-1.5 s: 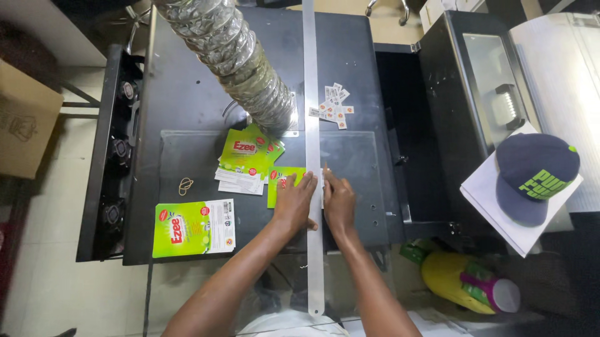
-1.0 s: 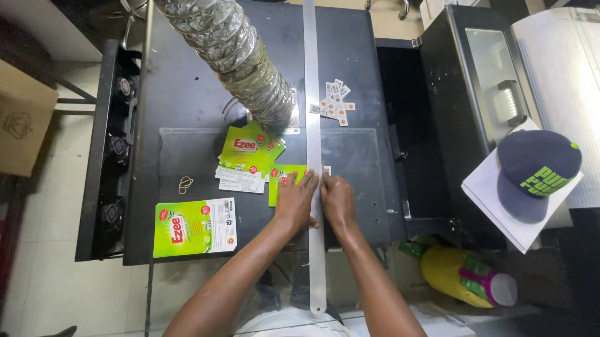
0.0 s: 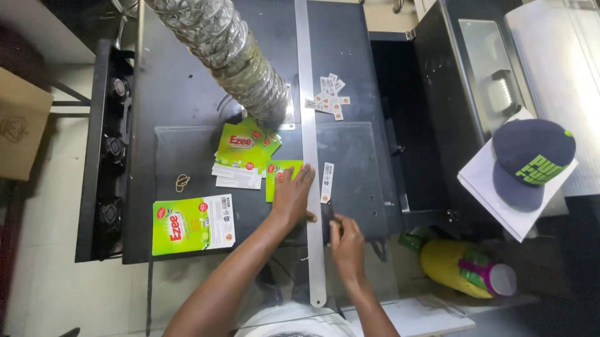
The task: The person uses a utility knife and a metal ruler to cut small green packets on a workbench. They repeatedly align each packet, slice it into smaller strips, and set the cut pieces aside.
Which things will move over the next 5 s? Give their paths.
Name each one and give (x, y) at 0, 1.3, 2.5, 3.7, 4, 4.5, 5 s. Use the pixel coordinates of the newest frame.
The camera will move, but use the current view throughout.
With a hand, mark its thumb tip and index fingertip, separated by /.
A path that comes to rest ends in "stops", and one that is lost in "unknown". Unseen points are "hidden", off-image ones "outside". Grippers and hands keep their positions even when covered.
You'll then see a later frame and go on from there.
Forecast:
utility knife blade: (329, 212) (317, 220) (327, 148) (325, 234) (318, 241) stops
green Ezee packet: (290, 182) (250, 163) (248, 158) stops
green Ezee packet: (193, 225) (193, 225) (193, 227) (298, 190) (300, 187) (296, 185) (296, 184)
white printed packet strip: (327, 183) (333, 36) stops
left hand: (315, 223)/(312, 169) (273, 202)/(268, 173) (202, 259)/(203, 244) (302, 203)/(309, 186) (305, 200)/(309, 180) stops
right hand: (334, 224)/(335, 217) (318, 228)/(312, 227) (333, 150)/(326, 149) (329, 243)/(320, 236) (322, 250)/(313, 240) (321, 249)/(319, 251) (320, 249)/(320, 254)

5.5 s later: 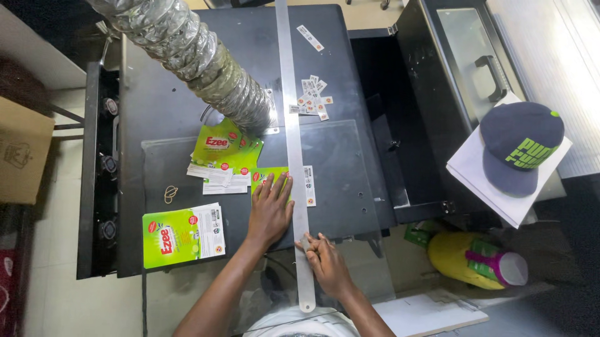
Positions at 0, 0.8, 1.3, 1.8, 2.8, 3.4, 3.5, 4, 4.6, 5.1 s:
utility knife blade: (306, 242) (305, 242) (304, 242) (319, 201) (307, 189) (313, 224) (313, 221) (318, 159) (310, 221) (307, 217)
green Ezee packet: (283, 187) (282, 187) (283, 188) (282, 188) (281, 188) (279, 190) (277, 189) (275, 190) (267, 192) (269, 194)
white printed packet strip: hidden hidden hidden hidden hidden (311, 196) (312, 195) (319, 153) (321, 136) (321, 136)
left hand: (293, 203)/(292, 178) (293, 203)/(295, 179) (302, 223)/(296, 178) (300, 222)/(296, 176) (300, 220)/(296, 176) (302, 222)/(298, 175) (302, 222)/(297, 175) (300, 219)/(295, 177) (293, 226)/(288, 191) (281, 229)/(282, 197)
right hand: (309, 250)/(311, 254) (308, 250)/(311, 255) (308, 250)/(310, 255) (317, 206)/(320, 204) (304, 193)/(302, 185) (313, 237)/(315, 220) (318, 230)/(320, 224) (323, 167)/(323, 166) (313, 220)/(312, 224) (311, 227)/(310, 226)

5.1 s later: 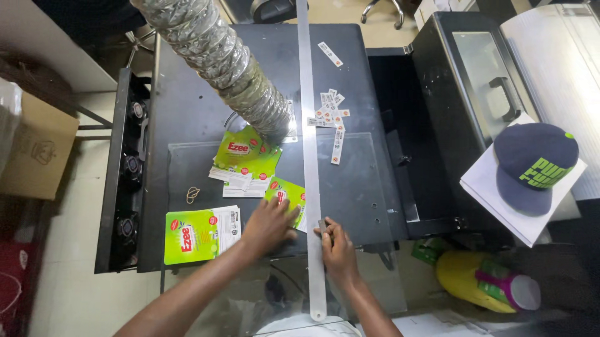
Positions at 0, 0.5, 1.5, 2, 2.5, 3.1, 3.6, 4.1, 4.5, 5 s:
utility knife blade: (322, 226) (335, 225) (336, 226) (338, 227) (336, 227) (335, 227) (325, 232) (327, 214) stops
green Ezee packet: (286, 201) (263, 181) (255, 176) stops
green Ezee packet: (202, 235) (202, 235) (206, 233) (288, 219) (284, 219) (295, 205) (298, 203) (295, 203) (300, 204) (300, 205)
left hand: (297, 236)/(299, 205) (276, 208)/(269, 181) (185, 270)/(206, 247) (283, 241)/(293, 233) (303, 235)/(298, 212) (315, 214)/(308, 189) (320, 221)/(318, 199) (322, 222)/(314, 202) (312, 225)/(303, 202) (324, 233)/(315, 204)
right hand: (326, 235)/(325, 234) (337, 235)/(334, 233) (339, 234)/(335, 231) (338, 234)/(335, 232) (339, 234)/(338, 235) (339, 235)/(336, 235) (332, 238)/(329, 239) (333, 220)/(332, 221) (338, 220)/(337, 221) (337, 220)/(338, 220)

